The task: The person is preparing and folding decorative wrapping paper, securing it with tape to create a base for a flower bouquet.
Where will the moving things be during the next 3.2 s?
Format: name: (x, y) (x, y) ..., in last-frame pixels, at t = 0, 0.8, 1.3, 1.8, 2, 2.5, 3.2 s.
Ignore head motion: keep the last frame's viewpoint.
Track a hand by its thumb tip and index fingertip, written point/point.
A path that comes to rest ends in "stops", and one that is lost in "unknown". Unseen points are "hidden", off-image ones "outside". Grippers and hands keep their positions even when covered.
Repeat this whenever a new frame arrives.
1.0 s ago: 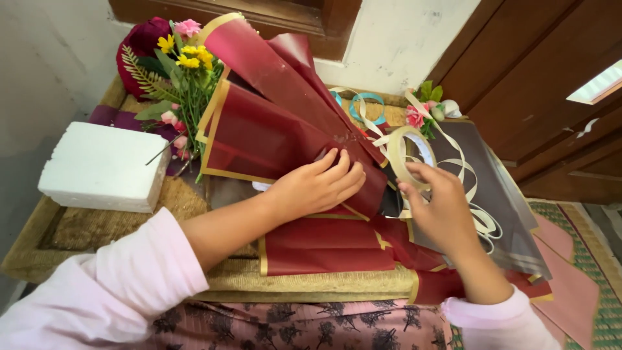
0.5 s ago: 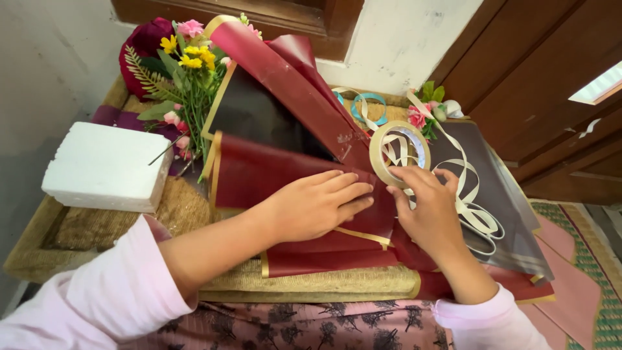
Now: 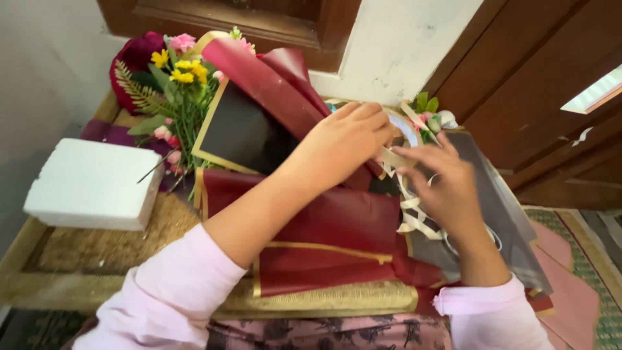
roll of clear tape: (397, 139) (378, 123) (378, 119) (375, 125) (371, 128) (370, 108) (357, 91)
left hand: (388, 151)/(383, 135) (357, 152)/(367, 143) (354, 141)/(370, 142) (352, 143)/(372, 148) (348, 146)/(372, 150) (331, 146)/(371, 130) (381, 123)/(371, 87)
right hand: (397, 171)/(396, 152) (392, 155)/(418, 129) (390, 158)/(415, 139) (383, 161)/(415, 138) (381, 163)/(407, 143) (382, 146)/(391, 138) (376, 121)/(386, 104)

